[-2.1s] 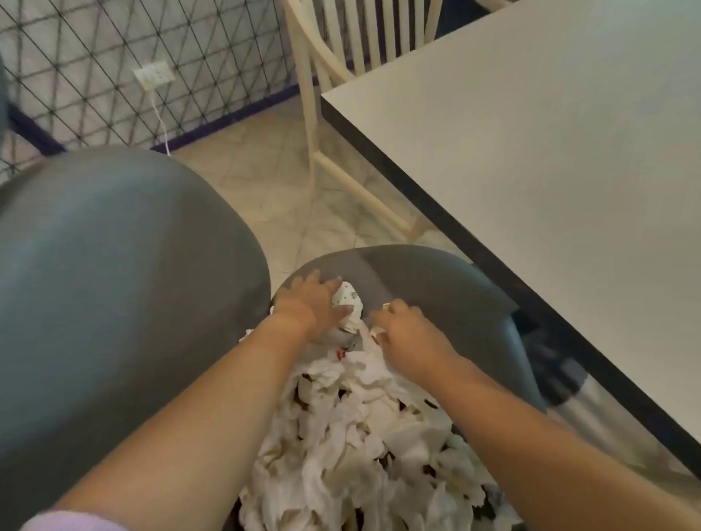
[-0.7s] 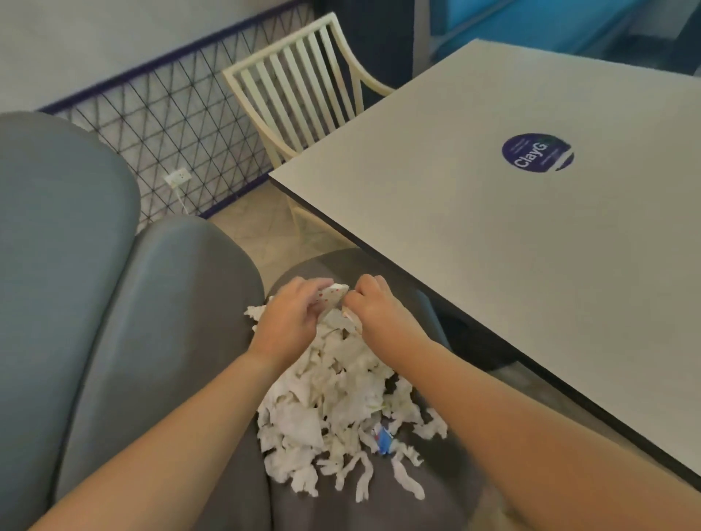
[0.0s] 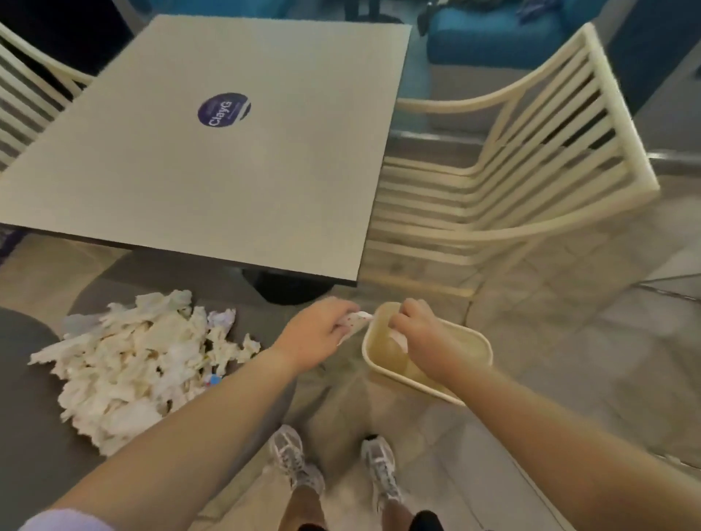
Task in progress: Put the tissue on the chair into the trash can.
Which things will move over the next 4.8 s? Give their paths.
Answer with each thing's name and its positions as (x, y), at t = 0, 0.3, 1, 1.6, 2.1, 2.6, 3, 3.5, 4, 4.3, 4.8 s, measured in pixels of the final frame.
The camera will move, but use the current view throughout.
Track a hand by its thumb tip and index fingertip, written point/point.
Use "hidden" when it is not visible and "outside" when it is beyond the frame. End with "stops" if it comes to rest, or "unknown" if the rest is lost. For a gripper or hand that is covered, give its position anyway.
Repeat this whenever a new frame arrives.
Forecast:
dotted white tissue: (354, 324) (404, 334) hidden hidden hidden hidden hidden hidden hidden hidden hidden
small white tissue scrap: (399, 339) (439, 356) hidden hidden hidden hidden hidden hidden hidden hidden hidden
bunch of white tissues: (148, 312) (148, 312) (148, 312) (148, 312) (163, 318) (149, 315) (116, 304) (133, 327) (213, 324) (301, 341) (428, 342)
left hand: (349, 324)/(360, 305) (395, 330)/(410, 309) (263, 352)/(268, 340) (116, 329)/(118, 314) (139, 321)/(138, 316) (97, 321)/(112, 308) (85, 288)/(69, 303) (74, 299)/(89, 299) (178, 295)/(181, 299) (289, 314)/(300, 320) (430, 308)/(423, 317)
right hand: (414, 343)/(401, 338) (456, 356)/(439, 346) (311, 339)/(302, 333) (152, 303)/(146, 303) (167, 313)/(152, 290) (151, 304)/(149, 304) (123, 304)/(118, 293) (136, 311)/(133, 312) (197, 301)/(202, 310) (295, 316)/(294, 323) (451, 333)/(444, 333)

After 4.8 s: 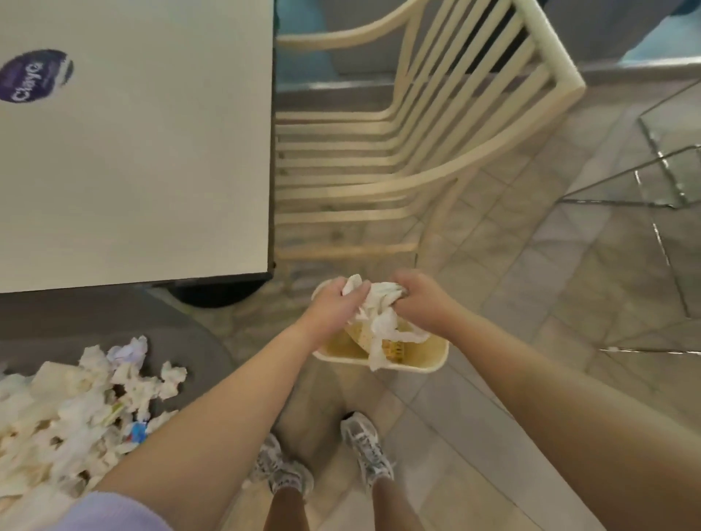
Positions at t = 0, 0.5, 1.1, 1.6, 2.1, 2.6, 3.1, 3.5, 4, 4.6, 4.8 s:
bunch of white tissues: (378, 314) (376, 328) (376, 328) (376, 328) (376, 328) (376, 328) (376, 328) (376, 328) (376, 328) hidden hidden
blue wrapper with tissue strip: (138, 431) (138, 431) (138, 431) (154, 430) (170, 429) (155, 447) (88, 436) (91, 434) (212, 375) hidden hidden
small twisted white tissue: (171, 379) (171, 379) (171, 379) (171, 379) (194, 402) (183, 405) (145, 445) (167, 416) (246, 347) (401, 308) hidden
left hand: (367, 280)/(363, 291) (353, 328)/(362, 294) (264, 350)/(268, 329) (159, 438)/(160, 413) (173, 437)/(177, 426) (151, 464)/(157, 455) (78, 430)/(69, 422) (85, 433)/(76, 426) (205, 387)/(211, 378) (375, 330)/(383, 327) (364, 332)/(370, 325)
right hand: (397, 302)/(390, 305) (407, 325)/(393, 307) (296, 340)/(290, 331) (175, 392)/(169, 371) (197, 391)/(196, 391) (184, 401)/(180, 396) (147, 469)/(127, 409) (166, 434)/(170, 418) (256, 368)/(252, 360) (426, 336)/(406, 320) (409, 330)/(391, 319)

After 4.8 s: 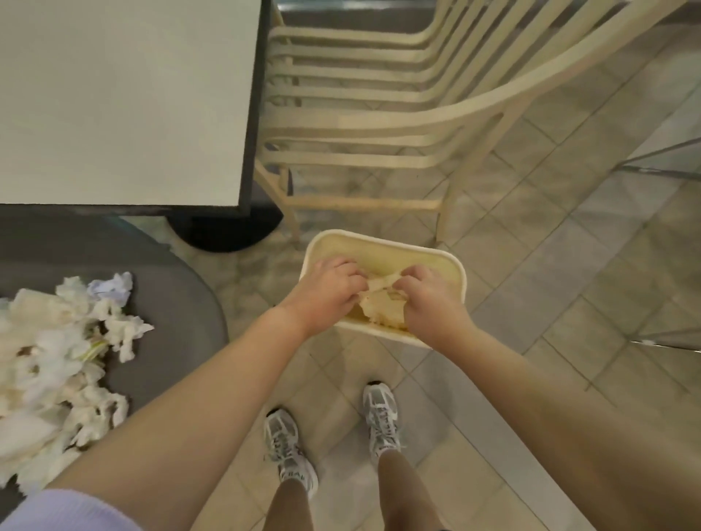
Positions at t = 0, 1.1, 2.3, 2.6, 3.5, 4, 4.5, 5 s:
curled white tissue strip: (112, 406) (112, 406) (138, 429) (163, 399) (375, 289) hidden hidden hidden
crumpled cream tissue: (124, 330) (124, 330) (172, 376) (195, 356) hidden hidden hidden hidden
left hand: (362, 293)/(370, 286) (121, 410)/(109, 383) (141, 435)/(152, 424) (156, 407)/(173, 387) (374, 295)/(375, 263) (297, 309)/(299, 288) (111, 425)/(111, 396) (76, 452)/(57, 441)
right hand: (415, 296)/(395, 282) (125, 366)/(110, 344) (178, 374)/(172, 372) (210, 363)/(203, 366) (411, 298)/(411, 275) (348, 293)/(340, 288) (156, 384)/(154, 372) (52, 445)/(20, 425)

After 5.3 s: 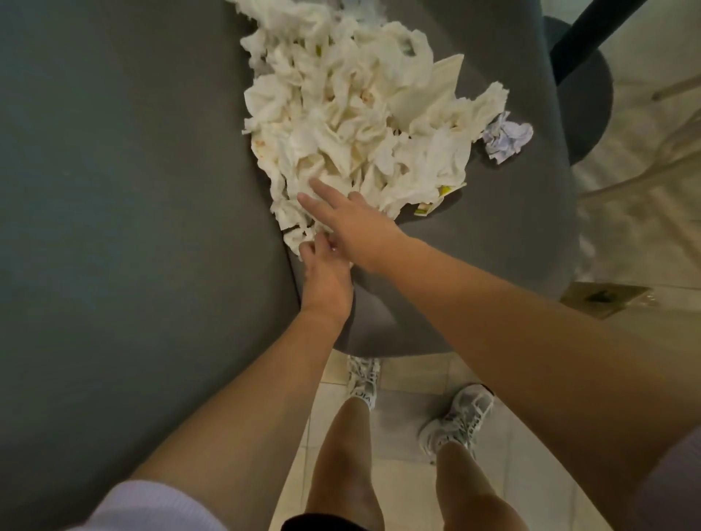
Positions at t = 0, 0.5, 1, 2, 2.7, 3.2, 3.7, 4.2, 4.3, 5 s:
small crumpled white tissue: (320, 235) (360, 274) (406, 297) outside hidden hidden hidden hidden hidden hidden
torn white tissue: (318, 204) (357, 215) (447, 253) outside hidden hidden hidden hidden hidden hidden
crumpled lavender paper ball: (506, 137) (506, 137) (506, 137) (506, 137) (506, 137) (506, 137) (506, 137) (476, 160) (472, 168) (564, 245)
long crumpled white tissue: (433, 166) (433, 166) (433, 166) (433, 166) (433, 166) (433, 166) (433, 166) (432, 173) (436, 171) (563, 258)
left hand: (333, 253)/(333, 229) (335, 281)/(354, 263) (370, 308)/(401, 289) outside outside (560, 294)/(585, 284) (414, 192)/(479, 136) (430, 186)/(439, 161) (432, 183)/(438, 162) (598, 246)/(570, 227)
right hand: (338, 228)/(298, 188) (392, 218)/(371, 198) (488, 269)/(462, 245) outside outside outside/(673, 297) (526, 173)/(531, 128) (502, 166)/(483, 139) (491, 171)/(480, 144) (604, 270)/(602, 233)

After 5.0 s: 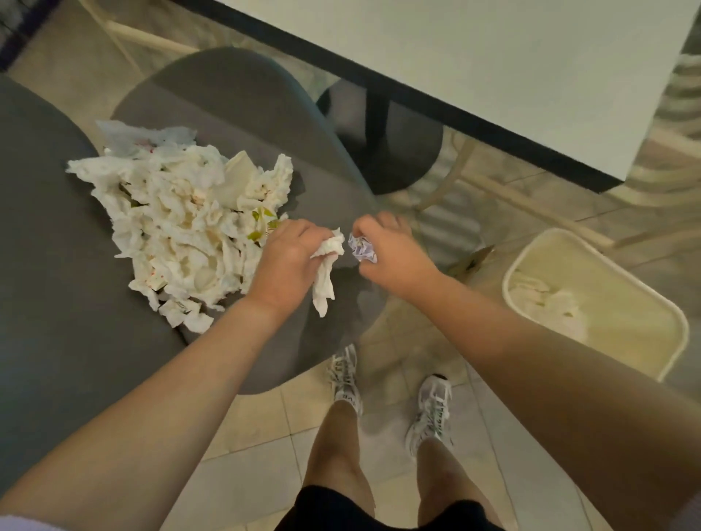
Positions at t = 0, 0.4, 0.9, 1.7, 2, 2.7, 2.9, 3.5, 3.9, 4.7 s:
crumpled lavender paper ball: (363, 249) (527, 271) (598, 324) (580, 320) (580, 320) (580, 320) (580, 320) (580, 320) (580, 320) hidden
long crumpled white tissue: (325, 266) (517, 293) (604, 298) hidden hidden hidden hidden hidden hidden hidden
green and white wrapper: (263, 223) (263, 223) (263, 223) (263, 223) (263, 223) (260, 231) (267, 232) (353, 228) (525, 237) (611, 337)
twisted white tissue: hidden hidden hidden hidden hidden (262, 266) (263, 272) (315, 262) (466, 245) (584, 314)
left hand: (333, 252)/(329, 243) (534, 281)/(526, 272) (602, 319)/(611, 276) (382, 262)/(383, 246) (286, 269)/(286, 249) (247, 281)/(258, 270) (252, 285)/(255, 279) (332, 292)/(334, 291) (475, 281)/(471, 282) (572, 307)/(591, 302)
right hand: (367, 261)/(357, 237) (550, 294)/(554, 259) (652, 344)/(651, 315) (447, 265)/(436, 239) (346, 247)/(335, 223) (273, 248)/(265, 243) (281, 255)/(278, 249) (359, 261)/(356, 250) (511, 279)/(510, 266) (647, 350)/(618, 329)

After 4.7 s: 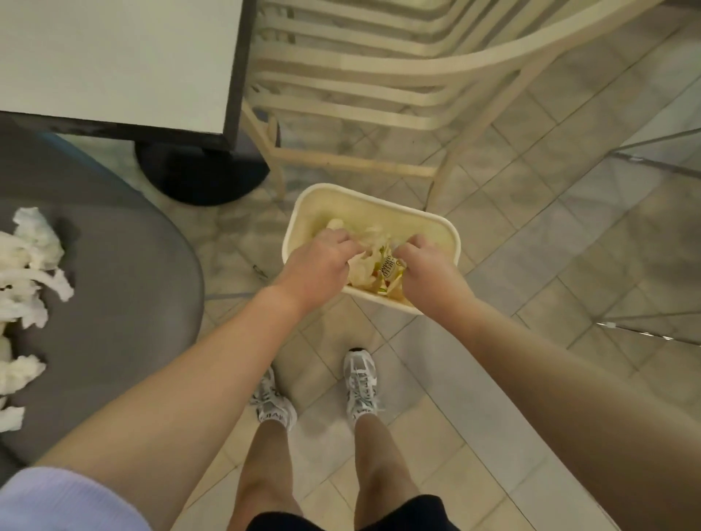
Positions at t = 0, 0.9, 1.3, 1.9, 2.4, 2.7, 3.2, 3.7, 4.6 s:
stained white tissue wad: (37, 237) (37, 237) (37, 237) (59, 263) (100, 281) (125, 290) (133, 292) (129, 294) (377, 243)
crumpled white tissue strip: (46, 281) (46, 281) (46, 281) (54, 297) (72, 317) (94, 329) (75, 340) (103, 335) (329, 246)
left hand: (342, 256)/(362, 243) (82, 326)/(80, 300) (56, 298)/(37, 271) (63, 304)/(58, 289) (86, 327)/(91, 311) (118, 346)/(121, 332) (95, 333)/(36, 316) (106, 347)/(98, 324) (311, 261)/(321, 219)
right hand: (417, 268)/(398, 258) (93, 292)/(97, 260) (43, 270)/(27, 246) (46, 272)/(45, 253) (90, 272)/(92, 266) (119, 284)/(122, 278) (124, 285)/(127, 275) (123, 284)/(126, 278) (381, 255)/(385, 234)

